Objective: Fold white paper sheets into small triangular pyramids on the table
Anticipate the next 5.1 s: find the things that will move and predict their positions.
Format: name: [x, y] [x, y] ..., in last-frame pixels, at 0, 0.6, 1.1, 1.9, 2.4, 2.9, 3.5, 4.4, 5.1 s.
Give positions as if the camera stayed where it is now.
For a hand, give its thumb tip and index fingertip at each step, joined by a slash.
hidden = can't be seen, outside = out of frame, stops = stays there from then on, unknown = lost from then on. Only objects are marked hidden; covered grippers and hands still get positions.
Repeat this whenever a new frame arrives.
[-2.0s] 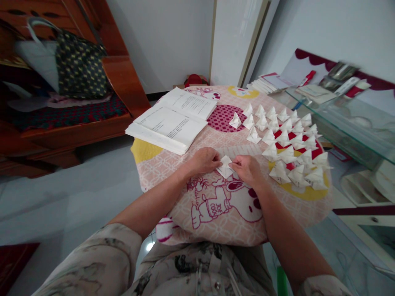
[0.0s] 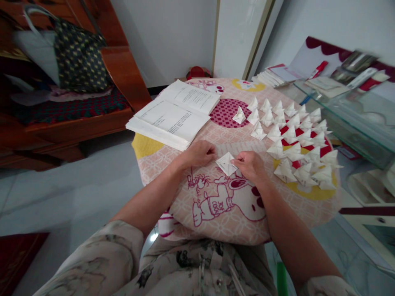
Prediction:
left hand: [215, 156]/[213, 159] [223, 168]/[227, 169] [223, 169]/[227, 169] [224, 170]/[235, 166] [225, 169]/[235, 165] [227, 171]/[239, 166] [227, 175]/[233, 170] [227, 181]/[234, 170] [232, 189]/[234, 172]
right hand: [233, 160]/[236, 164] [238, 157]/[240, 167] [239, 162]/[241, 167] [242, 163]/[242, 167] [243, 163]/[242, 166] [245, 164]/[242, 163] [237, 163]/[234, 163] [229, 157]/[233, 159] [228, 157]/[227, 159]

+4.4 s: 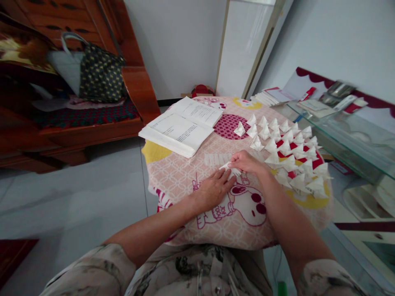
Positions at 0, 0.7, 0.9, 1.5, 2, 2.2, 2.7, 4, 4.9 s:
left hand: [228, 188]/[235, 178] [233, 196]/[235, 179] stops
right hand: [230, 165]/[233, 168] [229, 166]/[228, 168] [229, 166]/[228, 168] [229, 165]/[229, 166] [234, 172]/[235, 172] [233, 171]/[234, 172] [241, 173]/[240, 173] [224, 170]/[226, 168] [228, 170]/[225, 170]

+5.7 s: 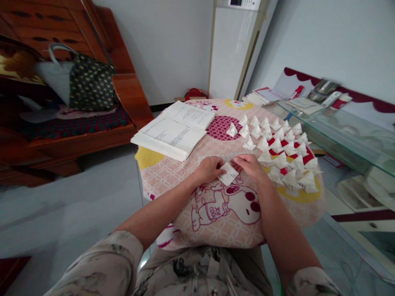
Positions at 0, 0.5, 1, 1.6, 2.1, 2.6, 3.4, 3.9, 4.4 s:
folded white printed paper: [228, 173] [226, 163] [227, 165] [229, 166] [230, 159] [232, 160] [231, 158] [228, 181] [228, 182]
left hand: [223, 171]/[220, 170] [227, 164]/[224, 163] [228, 167]/[227, 166] [226, 159]/[221, 170] [227, 163]/[222, 167] [228, 165]/[223, 168] [224, 165]/[224, 159] [225, 187]/[222, 191] [222, 184]/[219, 187]

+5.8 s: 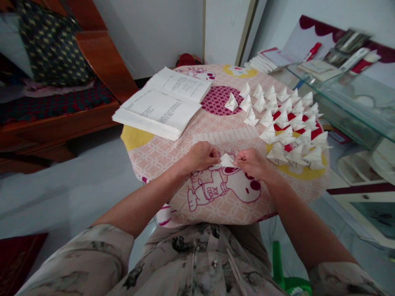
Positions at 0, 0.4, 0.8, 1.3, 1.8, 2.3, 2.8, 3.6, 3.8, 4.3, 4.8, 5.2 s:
folded white printed paper: [226, 161] [227, 161] [227, 161] [231, 158] [232, 159] [227, 154] [224, 157] [226, 157] [227, 157] [228, 157] [229, 157] [226, 150]
left hand: [219, 160]/[213, 164] [219, 159]/[214, 164] [219, 160]/[219, 160] [222, 168]/[233, 171] [221, 167]/[232, 170] [218, 163]/[230, 168] [213, 160]/[226, 163] [211, 155]/[221, 161] [210, 154]/[220, 158] [224, 162]/[226, 149] [222, 161]/[227, 154] [223, 154]/[221, 141]
right hand: [236, 163]/[239, 167] [237, 163]/[239, 168] [236, 163]/[238, 167] [235, 164]/[238, 164] [239, 166]/[240, 165] [232, 161]/[229, 159] [225, 164]/[227, 162] [217, 160]/[222, 157] [217, 157]/[223, 155] [234, 154]/[231, 149] [239, 150]/[233, 149] [236, 155]/[231, 152]

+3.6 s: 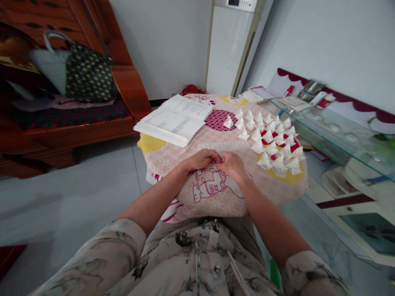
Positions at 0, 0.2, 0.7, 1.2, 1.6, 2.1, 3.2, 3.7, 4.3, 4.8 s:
left hand: [211, 161]/[220, 166] [211, 160]/[219, 164] [222, 167]/[224, 157] [221, 165]/[225, 160] [222, 158]/[220, 150] [222, 161]/[224, 152] [220, 162]/[226, 159] [227, 162]/[223, 162] [221, 160]/[224, 163] [223, 161]/[227, 150]
right hand: [216, 166]/[221, 164] [216, 164]/[221, 162] [230, 160]/[228, 157] [235, 156]/[230, 156] [232, 159]/[229, 158] [231, 159]/[226, 157] [229, 160]/[225, 161] [227, 161]/[226, 166] [227, 160]/[224, 160] [232, 160]/[226, 154]

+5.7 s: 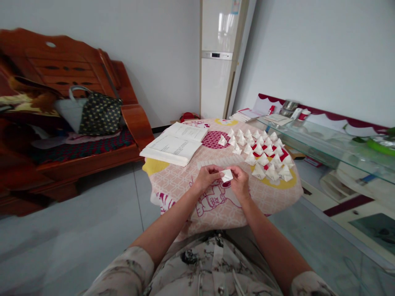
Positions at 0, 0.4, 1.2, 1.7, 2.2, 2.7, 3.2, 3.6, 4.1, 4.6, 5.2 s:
folded white printed paper: [226, 175] [227, 171] [221, 173] [224, 176] [223, 175] [220, 173] [219, 173] [219, 174] [217, 178] [220, 170] [220, 172]
left hand: [226, 175]/[223, 172] [224, 175]/[219, 173] [221, 166]/[220, 173] [225, 170]/[221, 177] [223, 170]/[219, 176] [217, 167]/[215, 173] [217, 167]/[215, 173] [218, 168]/[216, 173] [219, 167]/[216, 173] [224, 173]/[219, 176] [219, 167]/[217, 176]
right hand: [228, 172]/[226, 170] [229, 171]/[227, 170] [228, 173]/[225, 172] [227, 172]/[225, 171] [230, 167]/[225, 173] [225, 171]/[223, 178] [224, 172]/[223, 177] [223, 173]/[223, 178] [221, 175]/[222, 180] [226, 171]/[226, 176] [225, 171]/[225, 177]

